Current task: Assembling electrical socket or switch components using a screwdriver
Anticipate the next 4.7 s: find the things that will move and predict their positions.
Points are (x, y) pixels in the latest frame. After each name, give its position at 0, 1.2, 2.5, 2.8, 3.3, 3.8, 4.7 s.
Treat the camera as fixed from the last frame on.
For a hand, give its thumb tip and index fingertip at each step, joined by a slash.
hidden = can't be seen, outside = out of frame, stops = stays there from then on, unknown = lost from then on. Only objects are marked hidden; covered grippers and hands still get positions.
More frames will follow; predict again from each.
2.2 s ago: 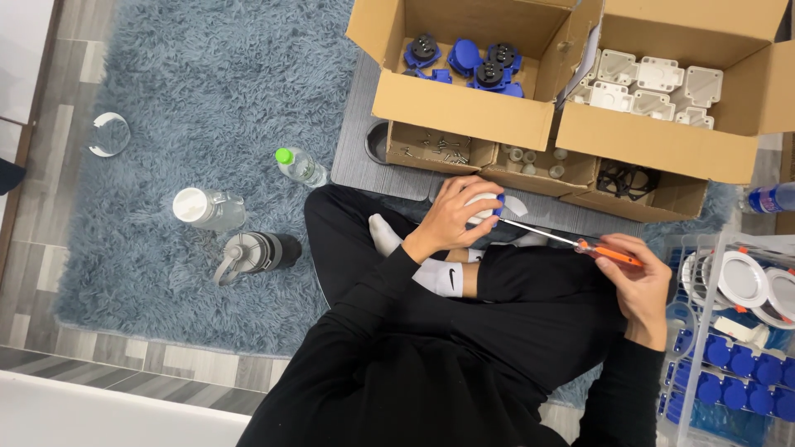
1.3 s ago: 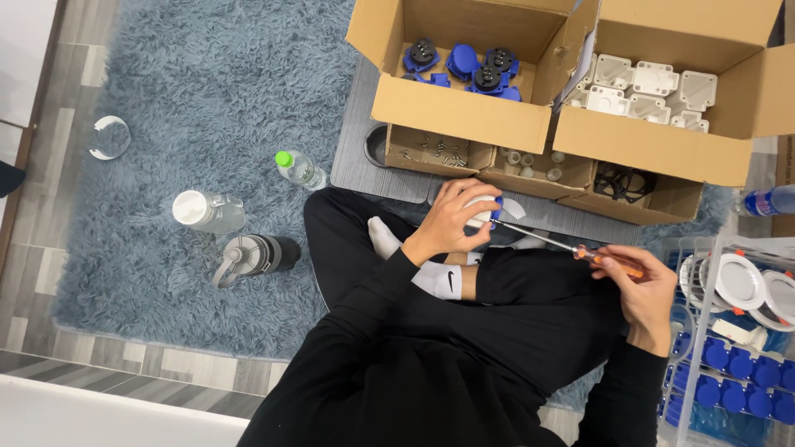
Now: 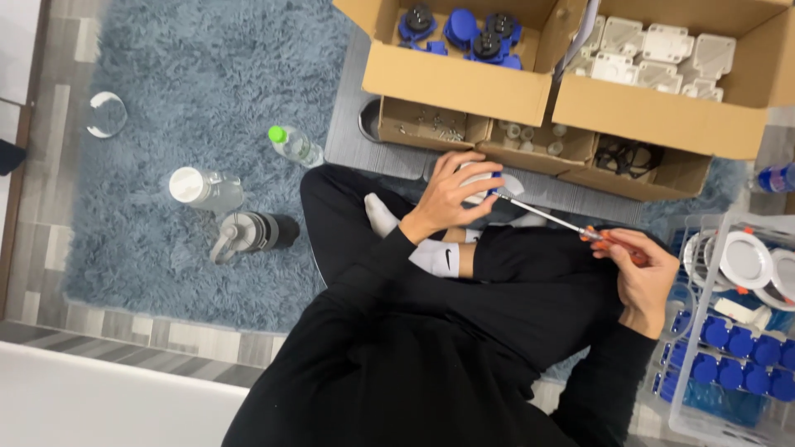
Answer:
left hand: (496, 192)/(501, 184) (494, 200)/(492, 162) (497, 199)/(498, 187) (497, 201)/(498, 190) (491, 203)/(497, 197) stops
right hand: (609, 242)/(610, 233) (642, 237)/(641, 235) (632, 235)/(633, 234) (635, 234)/(631, 234) (622, 236)/(614, 238) (607, 249)/(606, 238) (609, 235)/(613, 226)

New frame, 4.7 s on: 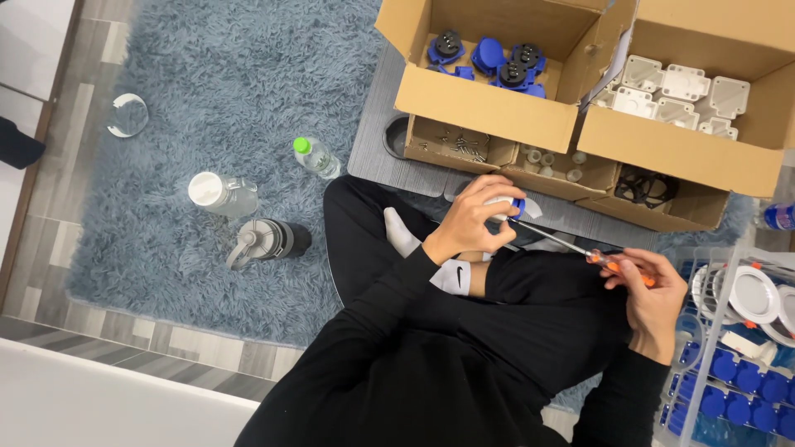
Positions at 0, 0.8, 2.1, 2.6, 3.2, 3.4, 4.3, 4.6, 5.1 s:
orange-handled screwdriver: (590, 256) (592, 253) (594, 256) (598, 258) (603, 260) (603, 259) (616, 263) (618, 262) (611, 252)
small metal screw: hidden (511, 220) (511, 219) (514, 221) (516, 221) (514, 220) (494, 169) (487, 149) hidden
left hand: (504, 220)/(514, 216) (504, 219)/(515, 216) (507, 221)/(516, 216) (510, 219)/(516, 217) (509, 218)/(512, 219) (509, 216)/(512, 218) (520, 210)/(522, 201) (494, 159)/(485, 159) (521, 229)/(518, 185)
right hand: (622, 260)/(625, 251) (621, 263)/(624, 250) (618, 270)/(628, 264) (622, 274)/(634, 270) (624, 277)/(638, 273) (624, 278)/(637, 275) (640, 280)/(652, 275) (645, 280)/(654, 275) (645, 273)/(651, 265)

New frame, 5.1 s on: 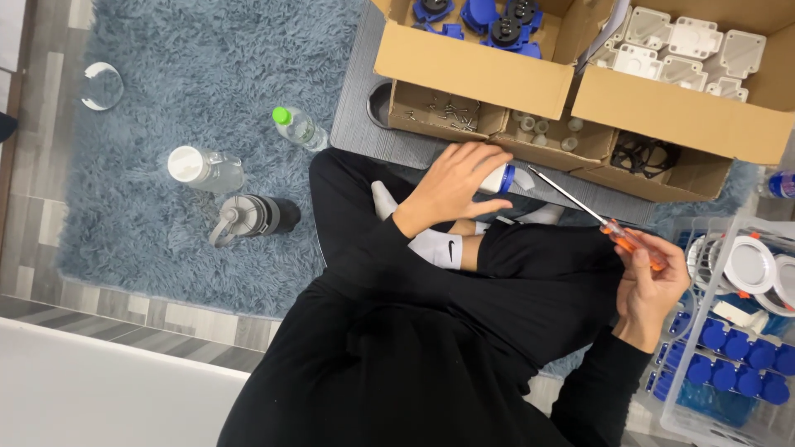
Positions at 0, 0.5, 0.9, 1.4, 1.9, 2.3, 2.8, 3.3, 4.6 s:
orange-handled screwdriver: (605, 225) (598, 227) (586, 232) (586, 232) stops
left hand: (511, 202)/(508, 156) (501, 191)/(508, 169) (502, 197)/(508, 180) (504, 194)/(506, 187) (504, 197)/(508, 190) (499, 194)/(507, 188) stops
right hand: (639, 246)/(646, 237) (644, 241)/(644, 237) (632, 244)/(632, 241) (632, 241)/(631, 239) (633, 234)/(621, 236) (611, 241)/(621, 233) (611, 236)/(623, 225) stops

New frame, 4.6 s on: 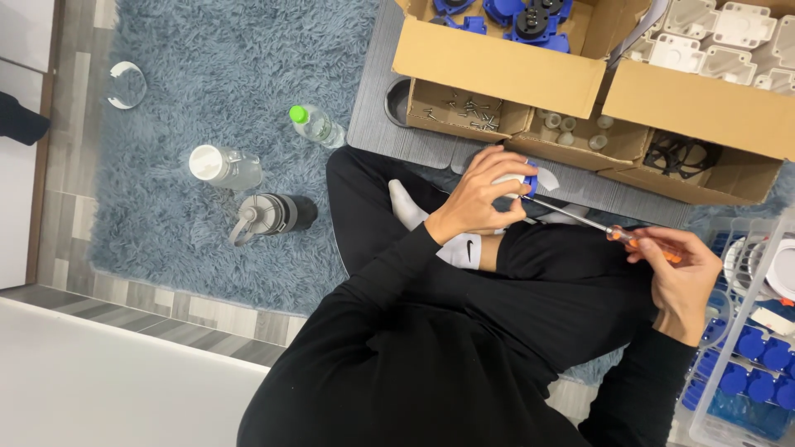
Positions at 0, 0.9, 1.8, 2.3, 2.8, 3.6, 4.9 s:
orange-handled screwdriver: (610, 231) (611, 235) (626, 239) (576, 245) (532, 233) (500, 256) (495, 265)
blue and black socket: (530, 183) (532, 179) (532, 174) (531, 187) (531, 187) (528, 189) (520, 230)
small metal screw: (523, 196) (522, 194) (532, 193) (493, 131) hidden hidden hidden
left hand: (516, 196)/(524, 195) (518, 194)/(524, 195) (532, 191)/(530, 192) (493, 140)/(490, 141) (490, 134)/(486, 138) (521, 211)/(547, 182) (533, 266)/(537, 225)
right hand: (641, 238)/(649, 232) (640, 235)/(635, 233) (640, 256)/(657, 246) (590, 257)/(593, 249) (537, 242)/(534, 237) (489, 264)/(493, 251) (544, 215)/(536, 204)

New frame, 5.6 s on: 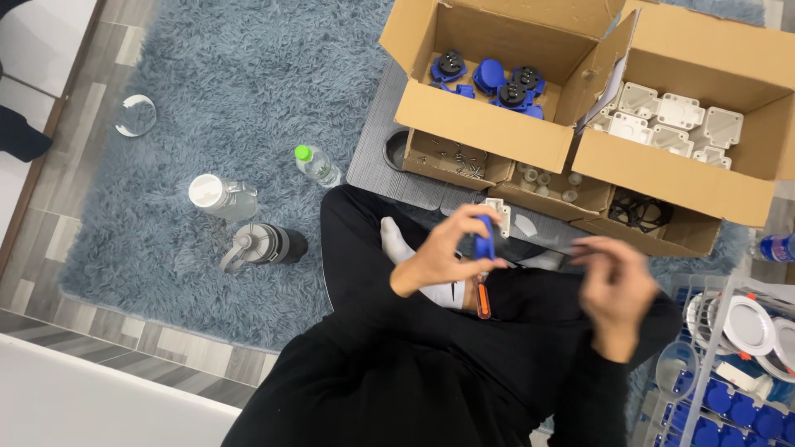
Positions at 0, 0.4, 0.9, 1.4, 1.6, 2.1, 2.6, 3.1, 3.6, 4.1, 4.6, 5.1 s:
orange-handled screwdriver: (481, 286) (481, 286) (484, 281) (507, 277) (521, 285) (559, 283) (551, 254) (556, 255) (538, 267) (530, 267) (538, 272) (527, 259)
blue and black socket: (483, 240) (466, 229) (458, 218) (445, 212) (442, 209) (444, 205) (460, 205) (464, 211) (457, 209) (452, 207) (455, 214) (454, 201)
left hand: (502, 266)/(491, 238) (476, 250)/(463, 223) (457, 228)/(459, 206) (433, 210)/(451, 195) (425, 202)/(449, 189) (427, 189)/(448, 189) (447, 188)/(467, 190) (461, 186)/(471, 197) (452, 188)/(464, 198) (446, 188)/(464, 194) (447, 201)/(468, 203) (448, 182)/(470, 188)
right hand: (596, 248)/(591, 246) (703, 219)/(704, 211) (463, 305)/(475, 284) (507, 292)/(505, 273) (523, 300)/(524, 273) (565, 308)/(570, 285) (562, 270)/(579, 267) (561, 265)/(570, 270) (545, 272)/(554, 260) (537, 275)/(544, 262) (544, 280)/(550, 265) (532, 275)/(540, 258)

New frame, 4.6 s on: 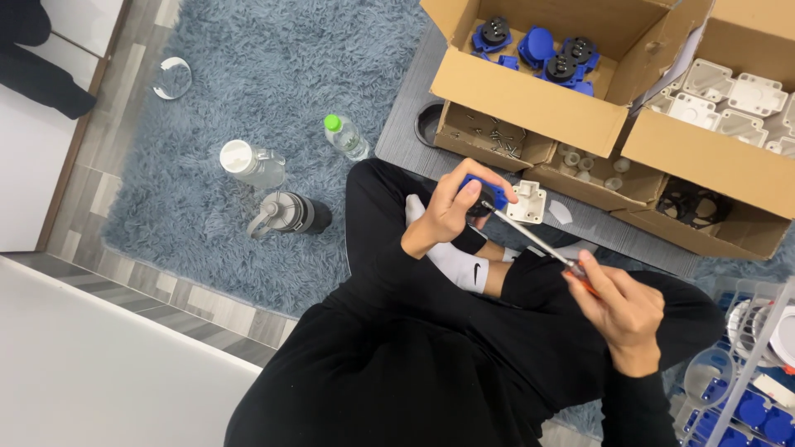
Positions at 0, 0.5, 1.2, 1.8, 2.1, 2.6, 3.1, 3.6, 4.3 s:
orange-handled screwdriver: (568, 263) (559, 257) (546, 263) (546, 262) (538, 264) (541, 263) (537, 262) (539, 271) (535, 273)
left hand: (477, 182)/(498, 186) (479, 162)/(502, 169) (479, 168)/(493, 177) (484, 166)/(492, 180) stops
right hand: (572, 273)/(580, 258) (559, 267)/(569, 249) (548, 272)/(562, 254) (549, 272)/(559, 254) (543, 279)/(547, 258) (540, 272)/(553, 257) (539, 273)/(549, 258) (541, 279)/(553, 264) (537, 284)/(550, 266)

